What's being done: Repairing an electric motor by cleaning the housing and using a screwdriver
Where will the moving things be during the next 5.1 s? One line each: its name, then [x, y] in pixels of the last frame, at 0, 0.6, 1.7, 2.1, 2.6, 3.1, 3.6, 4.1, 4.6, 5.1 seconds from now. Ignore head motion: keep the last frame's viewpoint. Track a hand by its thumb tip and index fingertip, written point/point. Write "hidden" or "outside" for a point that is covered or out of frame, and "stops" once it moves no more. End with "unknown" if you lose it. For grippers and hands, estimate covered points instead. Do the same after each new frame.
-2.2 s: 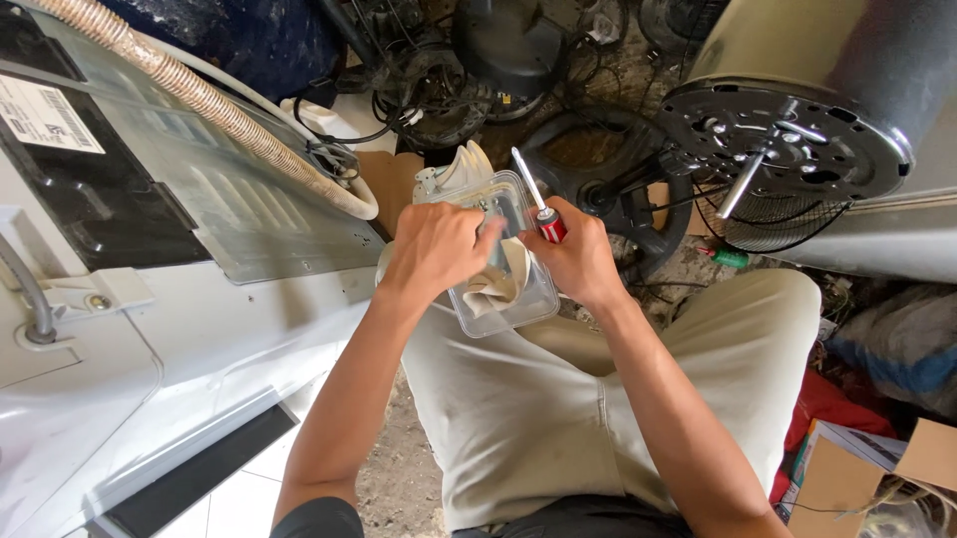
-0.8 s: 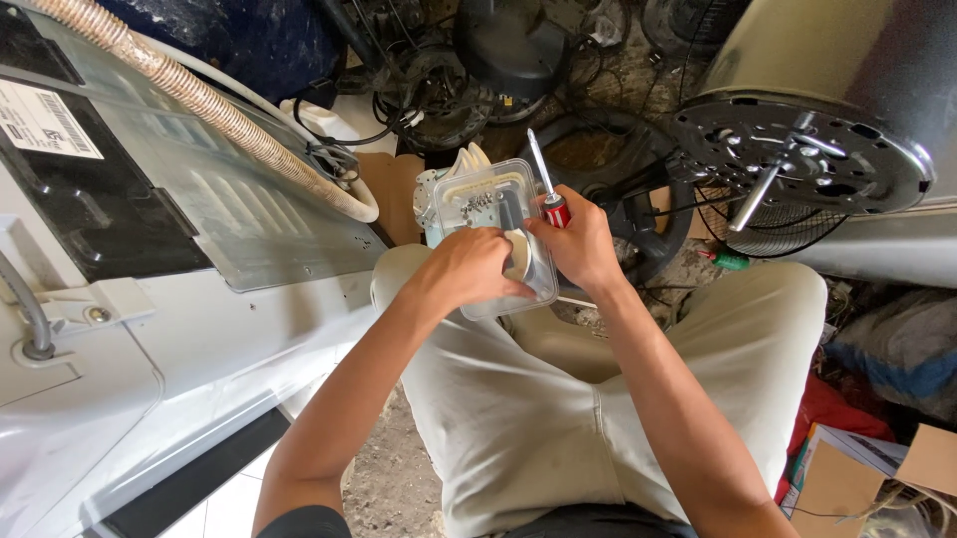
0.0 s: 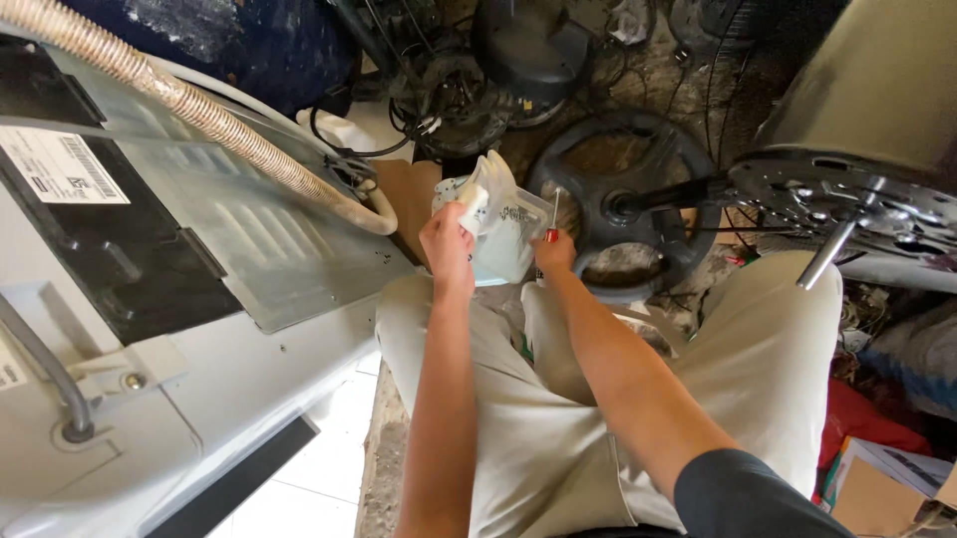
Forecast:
clear plastic container with screws: [507, 239] [519, 240] [480, 257] stops
red-handled screwdriver: [553, 229] [527, 253] [581, 256] [549, 265] [493, 254] [490, 246] [491, 257] stops
white cleaning cloth: [478, 202] [491, 192] [565, 175] [436, 194] [430, 203] [436, 199] [440, 193] [484, 172] [581, 212] [599, 234]
small black tube: hidden hidden hidden [453, 245] [449, 257] [454, 252] [455, 247] [488, 218] [555, 283] [568, 239]
left hand: [466, 207]/[460, 224] [485, 196]/[476, 219] [548, 184]/[554, 207] [427, 197]/[433, 220] [424, 211]/[430, 232] [432, 209]/[439, 228] [435, 204]/[441, 224] [468, 173]/[479, 196] [580, 222]/[561, 260] [559, 229]/[562, 227]
right hand: [533, 240]/[545, 240] [505, 270]/[514, 269] [568, 250]/[566, 211] [563, 254]/[562, 247] [504, 253]/[521, 248] [511, 254]/[523, 237] [532, 246]/[543, 234] [532, 207]/[529, 190] [588, 243]/[581, 203] [616, 251]/[612, 237]

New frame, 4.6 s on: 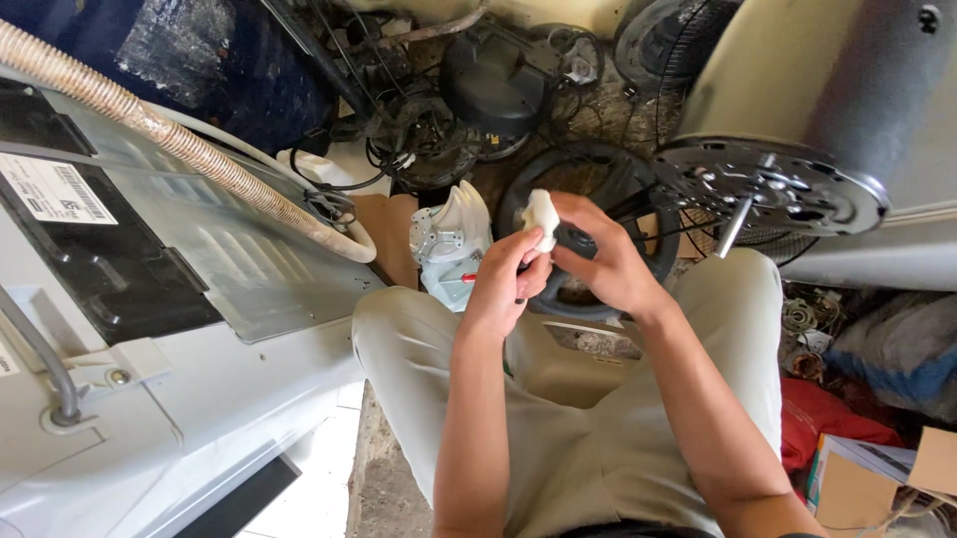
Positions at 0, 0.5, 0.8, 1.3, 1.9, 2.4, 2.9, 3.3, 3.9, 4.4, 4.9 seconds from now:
white cleaning cloth: [540, 218] [558, 239] [538, 240] [594, 219] [565, 267] [540, 230] [554, 232] [580, 234] [562, 231] [588, 229] [582, 222]
small black tube: [522, 284] [532, 247] [521, 246] [576, 249] [538, 224] [537, 235] [546, 249] [534, 235] [562, 274] [560, 295] [518, 281]
left hand: [539, 227]/[525, 263] [523, 238]/[526, 236] [510, 238]/[518, 231] [563, 237]/[573, 265] [519, 211]/[549, 226] [518, 211]/[531, 219] [532, 224]/[540, 243] [527, 227]/[536, 249] [571, 235]/[561, 266] [576, 259]/[569, 290] [543, 246]/[529, 278]
right hand: [549, 247]/[538, 209] [574, 251]/[570, 240] [537, 267]/[543, 259] [599, 234]/[603, 266] [568, 255]/[551, 239] [590, 226]/[572, 239] [570, 242]/[561, 237] [606, 232]/[599, 223] [564, 258]/[571, 237] [583, 234]/[579, 239] [618, 224]/[608, 235]

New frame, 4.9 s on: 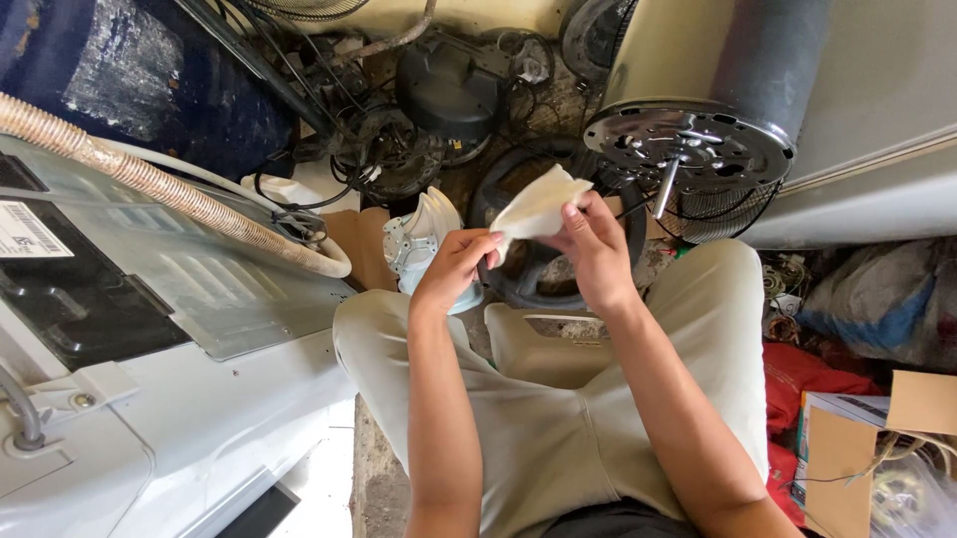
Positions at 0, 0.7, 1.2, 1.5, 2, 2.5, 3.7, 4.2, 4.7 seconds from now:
white cleaning cloth: [538, 208] [533, 257] [519, 227] [509, 232] [524, 249] [534, 252] [535, 240] [516, 228] [530, 266]
small black tube: [484, 272] [487, 249] [511, 237] [502, 239] [519, 242] hidden [529, 230] [520, 224] [511, 217]
left hand: [504, 235]/[495, 268] [523, 252]/[511, 262] [487, 203]/[495, 226] [465, 210]/[481, 235] [489, 206]/[494, 230] [512, 211]/[513, 221] [497, 210]/[505, 204] [494, 209]/[502, 209] [515, 217]/[519, 215]
right hand: [573, 206]/[565, 217] [531, 224]/[532, 236] [529, 238]/[530, 256] [522, 246]/[513, 241] [540, 259]/[518, 233] [544, 232]/[530, 230] [528, 236]/[525, 234] [540, 227]/[527, 214] [531, 234]/[519, 238]

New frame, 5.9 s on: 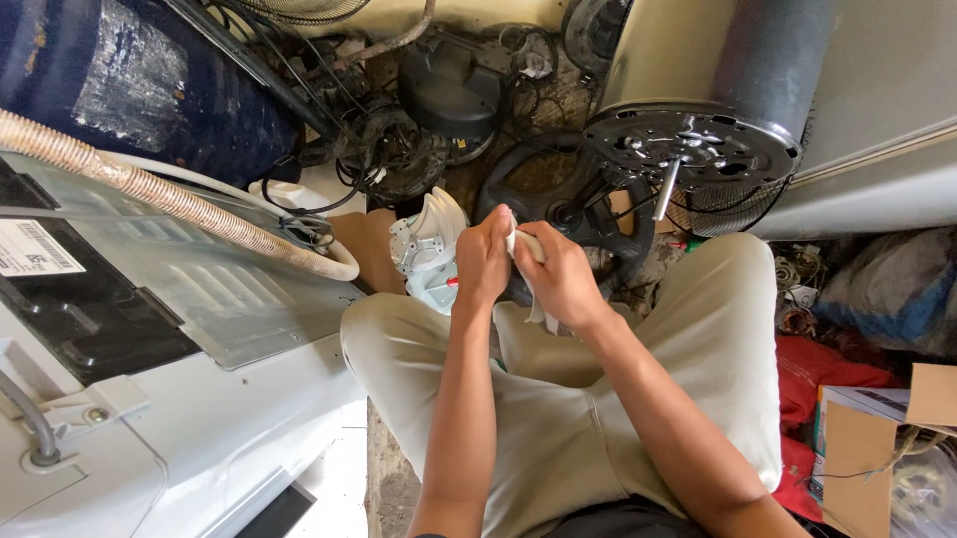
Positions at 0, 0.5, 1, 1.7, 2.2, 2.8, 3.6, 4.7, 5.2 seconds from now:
white cleaning cloth: [528, 254] [515, 275] [517, 272] [527, 262] [516, 205] [537, 236] [521, 262] [518, 252] [522, 271]
small black tube: hidden [510, 248] [511, 233] [512, 211] [512, 217] [512, 225] hidden hidden hidden
left hand: [505, 209]/[507, 244] [484, 213]/[494, 243] [488, 218]/[491, 254] [513, 215]/[524, 219] [517, 239]/[525, 260] [517, 228]/[514, 256] [507, 233]/[503, 273] [497, 231]/[489, 281] [495, 231]/[491, 277]
right hand: [519, 242]/[515, 231] [523, 232]/[516, 242] [516, 254]/[512, 260] [535, 241]/[533, 232] [531, 246]/[510, 230] [554, 234]/[549, 205] [525, 216]/[538, 259] [515, 247]/[524, 257] [515, 244]/[522, 264]

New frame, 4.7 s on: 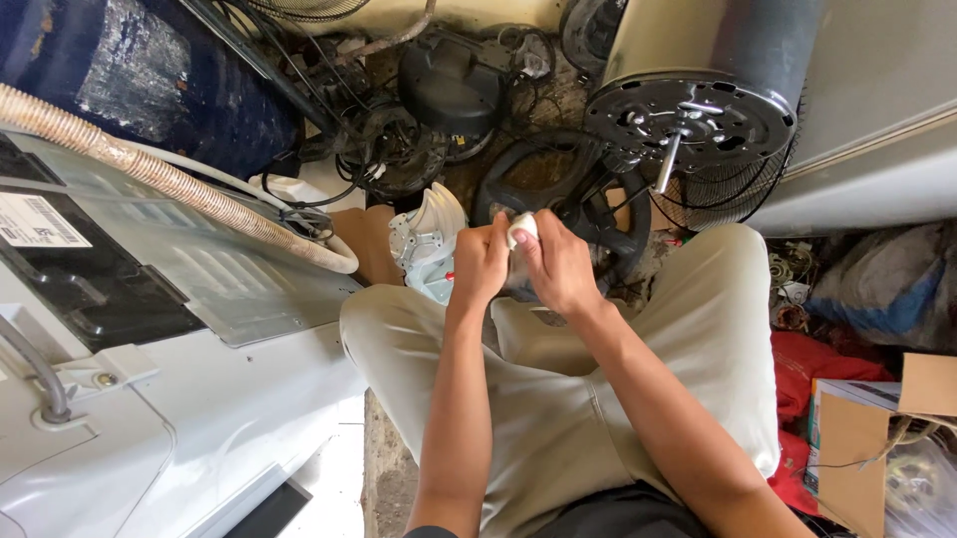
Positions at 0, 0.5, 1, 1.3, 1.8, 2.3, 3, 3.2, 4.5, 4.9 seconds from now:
white cleaning cloth: [522, 236] [525, 256] [526, 249] [522, 264] [530, 242] [538, 230] [540, 224] [542, 237] [531, 250] [528, 267]
left hand: [501, 215]/[494, 264] [500, 213]/[495, 260] [518, 218]/[517, 255] [506, 219]/[490, 259] [510, 215]/[496, 261] [519, 223]/[499, 264] [524, 216]/[521, 238] [520, 211]/[515, 237] [521, 217]/[509, 268] [495, 211]/[506, 253]
right hand: [519, 230]/[528, 242] [519, 229]/[525, 249] [520, 243]/[519, 236] [523, 250]/[522, 246] [530, 238]/[517, 219] [551, 210]/[560, 183] [548, 219]/[557, 192] [561, 199]/[535, 206] [526, 226]/[523, 224] [526, 223]/[516, 231]

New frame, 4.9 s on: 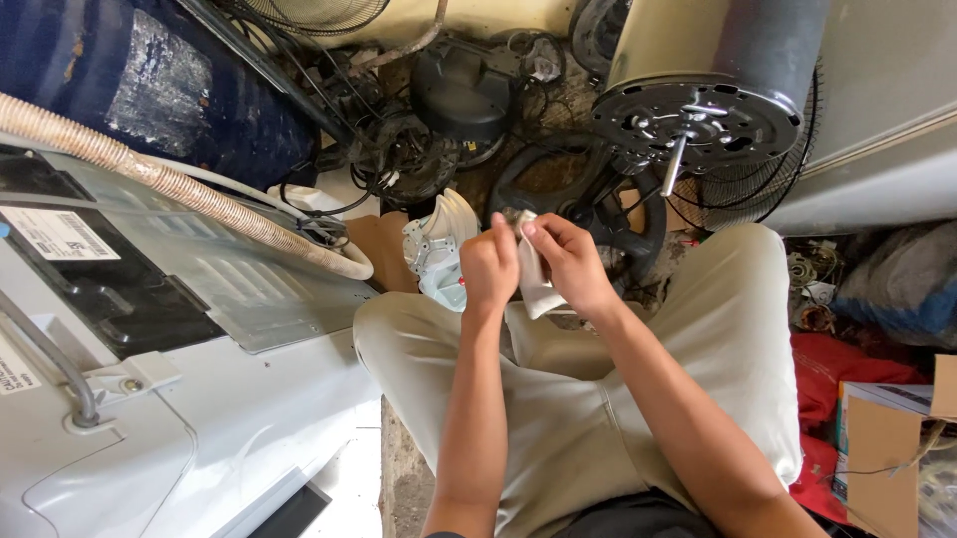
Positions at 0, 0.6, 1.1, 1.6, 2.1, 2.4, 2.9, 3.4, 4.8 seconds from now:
white cleaning cloth: [535, 272] [533, 256] [529, 249] [533, 273] [532, 261] [531, 250] [540, 249] [550, 220] [552, 232]
small black tube: hidden [519, 251] [523, 245] [526, 239] [529, 234] [520, 226] [513, 214] [517, 220] [543, 214]
left hand: [501, 217]/[513, 259] [508, 214]/[500, 266] [502, 215]/[500, 267] [500, 216]/[506, 256] [525, 211]/[525, 226] [522, 210]/[526, 227] [531, 211]/[536, 228] [529, 217]/[536, 224] [537, 240]/[537, 244]
right hand: [533, 228]/[523, 237] [536, 236]/[527, 236] [533, 243]/[528, 234] [523, 244]/[515, 247] [542, 241]/[533, 227] [544, 236]/[535, 222] [549, 235]/[547, 236] [538, 241]/[540, 226] [562, 216]/[551, 213]

